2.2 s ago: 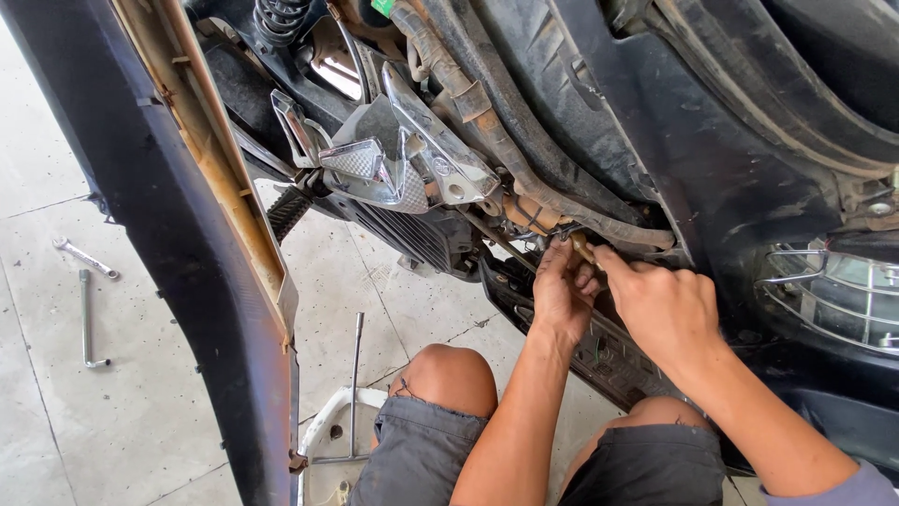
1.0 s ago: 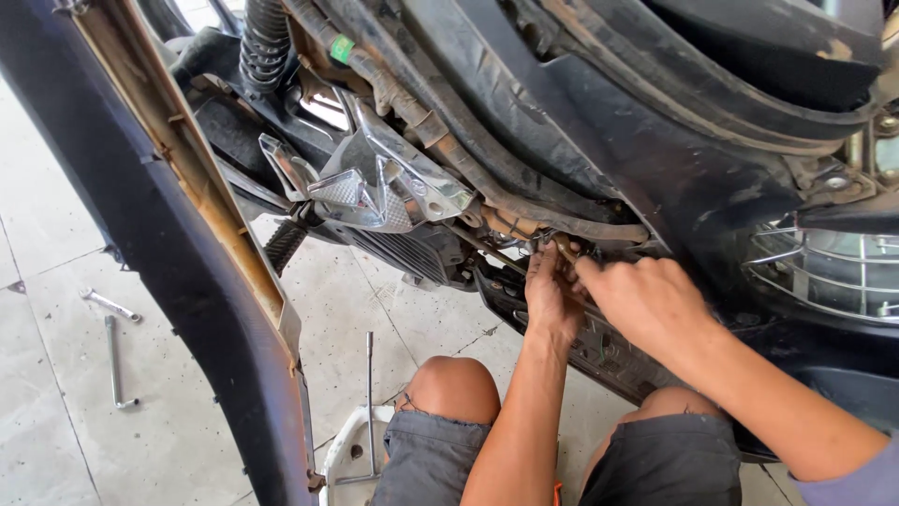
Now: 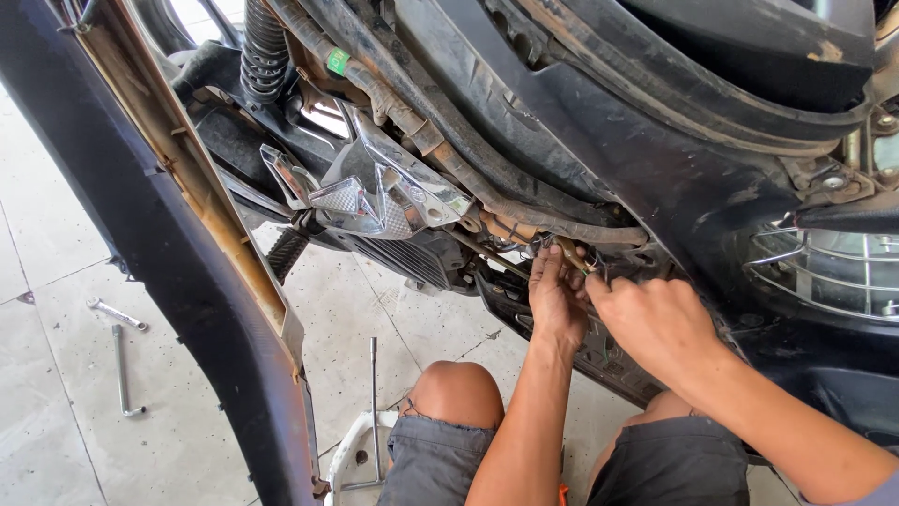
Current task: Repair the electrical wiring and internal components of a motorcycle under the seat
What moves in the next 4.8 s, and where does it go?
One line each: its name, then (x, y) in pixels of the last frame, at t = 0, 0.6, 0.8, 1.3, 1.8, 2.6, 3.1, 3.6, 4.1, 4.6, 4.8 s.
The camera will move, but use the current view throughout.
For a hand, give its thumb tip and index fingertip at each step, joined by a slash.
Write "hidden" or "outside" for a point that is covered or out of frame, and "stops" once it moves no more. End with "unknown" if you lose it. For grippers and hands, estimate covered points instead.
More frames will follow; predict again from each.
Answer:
green and orange wire bundle: (590, 267) (599, 277) (600, 281) (601, 283) (597, 285) (597, 285) (593, 287) (594, 284) stops
right hand: (621, 298)/(612, 278) (611, 303)/(630, 303) (608, 312)/(628, 314) (617, 316)/(634, 317) (610, 318)/(627, 318) (605, 319)/(619, 316) (605, 320)/(617, 315) (604, 316)/(614, 310) (600, 320)/(613, 319) (599, 323)/(609, 319) (606, 325)/(588, 288)

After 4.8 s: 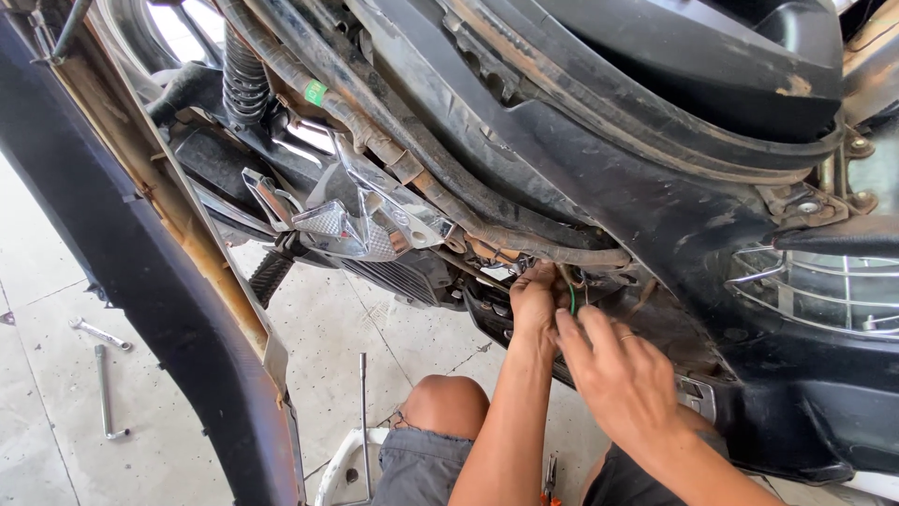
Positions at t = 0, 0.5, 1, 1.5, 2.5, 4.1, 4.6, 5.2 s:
right hand: (586, 342)/(567, 306) (593, 335)/(588, 339) (592, 340)/(585, 338) (595, 342)/(588, 341) (601, 339)/(588, 312) (596, 346)/(588, 338) (595, 347)/(587, 339) (602, 341)/(598, 335)

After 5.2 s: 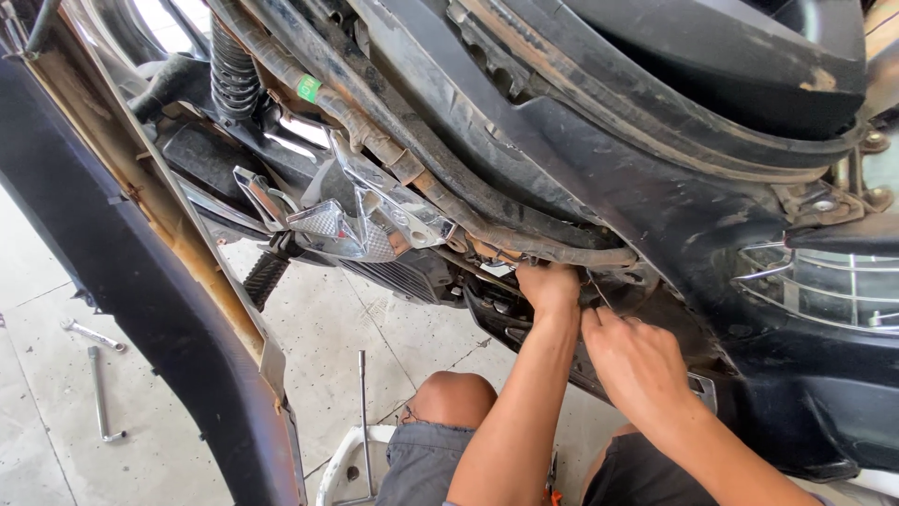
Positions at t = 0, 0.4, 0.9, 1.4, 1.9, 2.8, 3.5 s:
right hand: (609, 337)/(605, 331) (614, 339)/(607, 327) (609, 343)/(602, 330) (605, 344)/(600, 332) (614, 334)/(602, 308) (617, 332)/(601, 299) (626, 333)/(612, 292)

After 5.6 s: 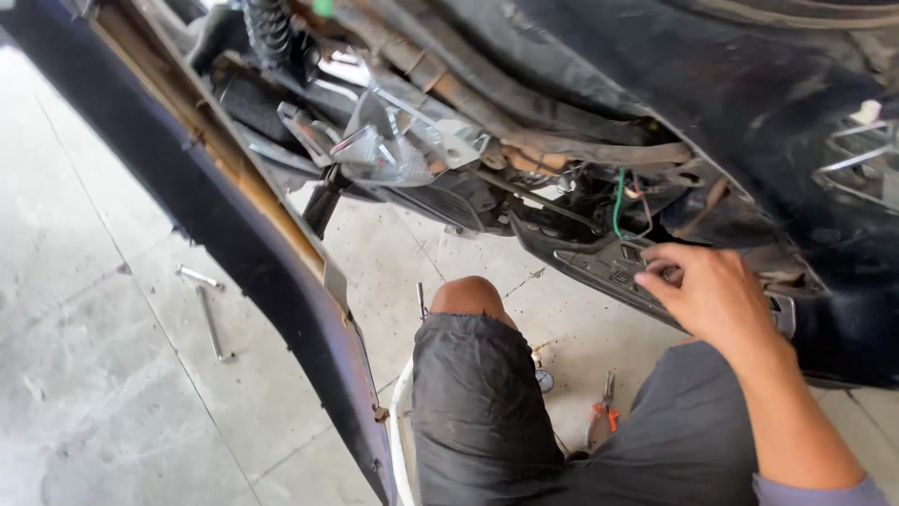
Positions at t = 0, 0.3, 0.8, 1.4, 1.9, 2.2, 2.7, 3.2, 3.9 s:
green and orange wire bundle: (628, 208) (591, 206) (595, 194) (621, 197) (612, 200) (612, 192) (614, 197) (612, 191) (628, 193)
right hand: (644, 281)/(650, 255) (582, 253)/(583, 241) (590, 201)/(577, 210) (619, 280)/(624, 255) (611, 315)/(606, 300) (602, 318)/(593, 305) (599, 323)/(591, 310) (585, 325)/(581, 316) (586, 333)/(585, 322)

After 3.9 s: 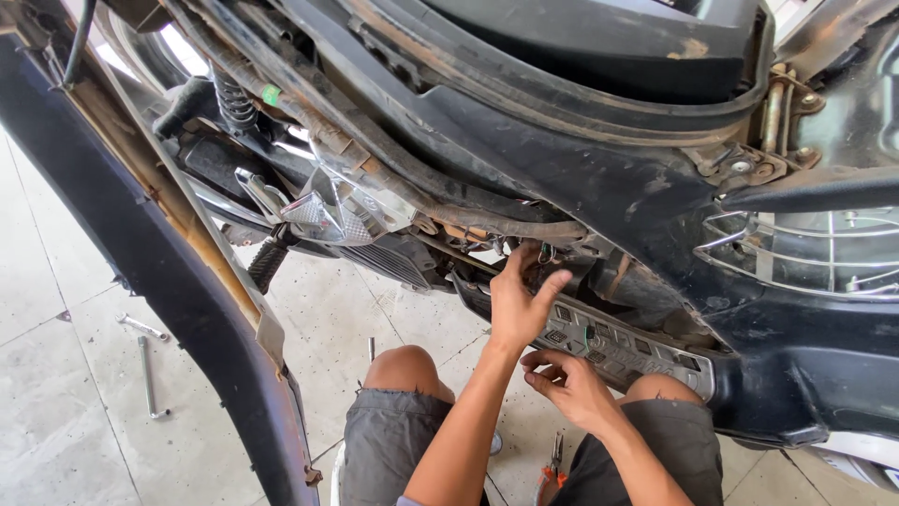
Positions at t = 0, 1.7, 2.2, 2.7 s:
long blue side fairing panel: (188, 270) (248, 420) (409, 436) (318, 296)
right hand: (525, 381)/(525, 371) outside outside (622, 392)/(589, 368)

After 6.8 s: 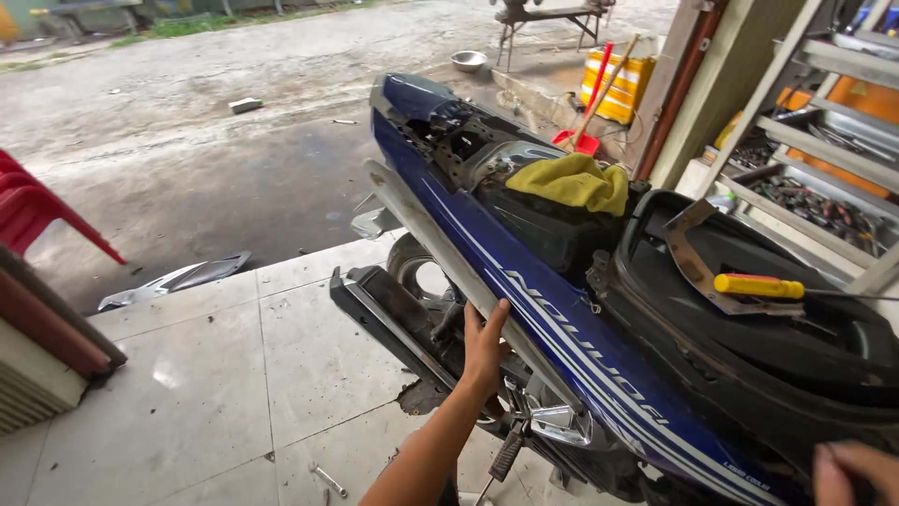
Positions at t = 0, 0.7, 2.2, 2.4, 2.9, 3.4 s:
long blue side fairing panel: (541, 316) (475, 240) (434, 228) (436, 228) (434, 225) (439, 232)
left hand: (504, 305)/(485, 289) (514, 308)/(486, 293) (403, 127)/(394, 98) (413, 122)/(400, 99) (403, 127)/(395, 102) (419, 139)/(402, 110)
right hand: (806, 435)/(825, 427) (426, 145)/(435, 141) (436, 148)/(443, 158) (440, 149)/(446, 157) (436, 141)/(442, 153) (436, 140)/(440, 152)

